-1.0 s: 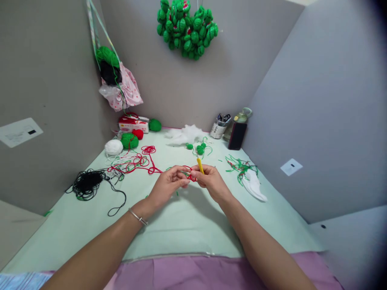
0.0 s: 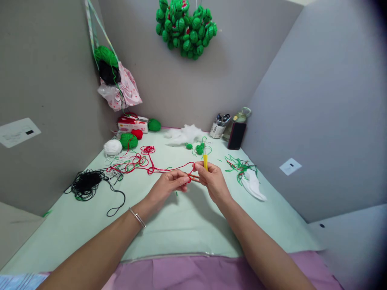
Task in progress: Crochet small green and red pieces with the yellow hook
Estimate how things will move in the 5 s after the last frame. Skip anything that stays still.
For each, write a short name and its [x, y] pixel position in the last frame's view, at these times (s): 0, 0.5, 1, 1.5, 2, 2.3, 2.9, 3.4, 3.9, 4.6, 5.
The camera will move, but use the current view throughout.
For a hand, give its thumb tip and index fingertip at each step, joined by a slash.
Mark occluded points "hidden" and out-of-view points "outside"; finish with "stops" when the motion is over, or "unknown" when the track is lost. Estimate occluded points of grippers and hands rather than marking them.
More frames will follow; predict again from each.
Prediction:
yellow crochet hook: [206, 162] [211, 174] [201, 192] [207, 180] [208, 165] [212, 166] [224, 177] [227, 192] [226, 201] [225, 206] [223, 205]
red yarn crochet piece: [190, 174] [182, 171] [182, 171] [185, 174] [187, 174] [186, 173] [198, 184] [196, 200] [193, 196] [191, 197] [190, 197]
left hand: [192, 177]/[188, 182] [185, 169]/[182, 176] [184, 169]/[182, 175] [187, 172]/[185, 179] [189, 172]/[185, 180] [189, 171]/[185, 180] [195, 191]/[185, 195] [163, 164]/[182, 200] [195, 196]/[199, 186] [194, 197]/[186, 170] [195, 199]/[186, 171]
right hand: [197, 162]/[195, 168] [198, 170]/[191, 175] [188, 181]/[180, 179] [192, 175]/[185, 177] [199, 161]/[194, 170] [200, 164]/[192, 169] [210, 173]/[200, 176] [211, 190]/[200, 194] [203, 195]/[193, 193] [201, 198]/[193, 195] [200, 197]/[193, 194]

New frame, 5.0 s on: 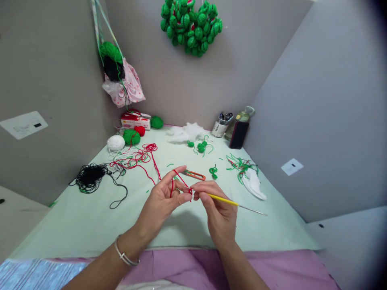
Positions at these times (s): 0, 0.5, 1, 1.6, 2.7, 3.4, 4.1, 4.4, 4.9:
yellow crochet hook: [223, 200] [224, 199] [206, 224] [226, 206] [225, 187] [235, 210] [227, 208] [233, 201] [225, 202]
left hand: [196, 193]/[187, 167] [196, 199]/[186, 168] [195, 191]/[185, 167] [194, 190]/[194, 177] [192, 191]/[193, 178] [191, 191]/[193, 179] [193, 191]/[195, 181] [191, 191]/[192, 183] [198, 195]/[197, 183]
right hand: [201, 192]/[194, 189] [202, 191]/[195, 190] [193, 200]/[186, 189] [205, 193]/[196, 191] [209, 186]/[200, 190] [206, 199]/[196, 196] [203, 197]/[195, 193] [212, 193]/[204, 195] [202, 196]/[192, 194]

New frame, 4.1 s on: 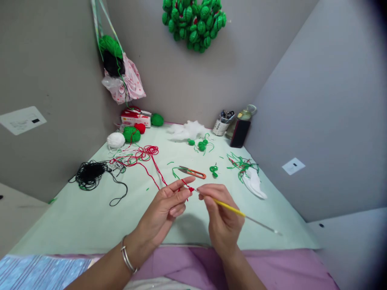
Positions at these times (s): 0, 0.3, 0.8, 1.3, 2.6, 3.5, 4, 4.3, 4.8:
yellow crochet hook: [229, 208] [235, 200] [226, 201] [224, 204] [210, 225] [236, 198] [226, 209] [227, 201] [230, 193]
red yarn crochet piece: [191, 189] [190, 191] [194, 193] [195, 193] [193, 191] [192, 190] [194, 192] [196, 194] [198, 194]
right hand: [205, 196]/[196, 192] [214, 192]/[206, 194] [203, 195]/[194, 193] [204, 193]/[196, 193] [199, 200]/[190, 195] [212, 191]/[204, 191] [204, 196]/[196, 192] [206, 192]/[199, 192] [212, 190]/[203, 191]

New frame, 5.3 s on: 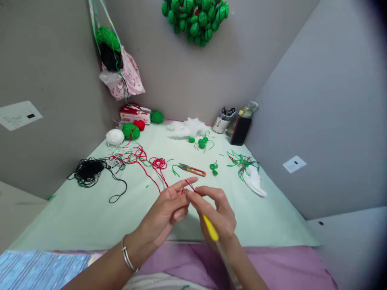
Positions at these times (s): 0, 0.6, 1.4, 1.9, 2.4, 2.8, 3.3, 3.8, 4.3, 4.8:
yellow crochet hook: [210, 228] [206, 225] [209, 220] [220, 216] [206, 227] [230, 198] [239, 196] [213, 217] [217, 216] [219, 227]
right hand: [201, 202]/[190, 196] [200, 199]/[190, 193] [201, 196]/[192, 191] [202, 194]/[195, 190] [199, 204]/[189, 196] [210, 190]/[201, 191] [217, 190]/[209, 190] [201, 197]/[192, 191] [203, 195]/[196, 191] [203, 202]/[193, 197]

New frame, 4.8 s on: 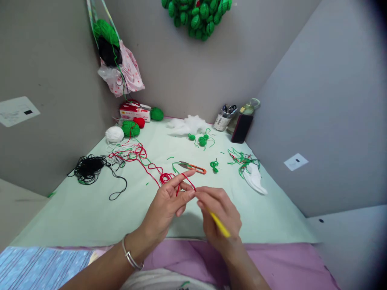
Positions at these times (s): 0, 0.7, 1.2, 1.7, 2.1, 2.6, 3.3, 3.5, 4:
yellow crochet hook: [220, 225] [209, 221] [229, 194] [238, 187] [227, 202] [231, 196] [235, 207] [240, 199] [239, 197]
right hand: [203, 200]/[193, 195] [200, 196]/[191, 190] [211, 187]/[203, 188] [217, 184]/[207, 184] [206, 189]/[198, 186] [210, 187]/[203, 186] [215, 194]/[205, 191] [220, 191]/[209, 190] [219, 191]/[210, 191]

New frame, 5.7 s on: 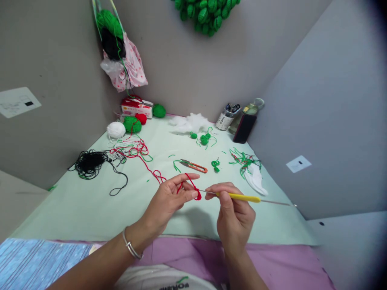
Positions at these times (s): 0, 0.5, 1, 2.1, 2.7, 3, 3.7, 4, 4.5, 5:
yellow crochet hook: [244, 197] [237, 194] [233, 201] [235, 204] [236, 192] [233, 193] [224, 205] [235, 195] [242, 199] [229, 183]
left hand: [202, 190]/[200, 177] [203, 193]/[199, 175] [204, 193]/[198, 172] [203, 190]/[194, 170] [200, 189]/[197, 172] [203, 195]/[197, 173] [200, 190]/[195, 172] [199, 189]/[201, 178] [197, 188]/[198, 177] [194, 188]/[198, 182]
right hand: [222, 191]/[212, 192] [217, 191]/[207, 192] [209, 195]/[200, 192] [214, 195]/[211, 192] [219, 188]/[212, 190] [213, 187]/[206, 185] [203, 192]/[198, 188] [212, 188]/[206, 186] [218, 193]/[209, 193] [222, 181]/[216, 187]

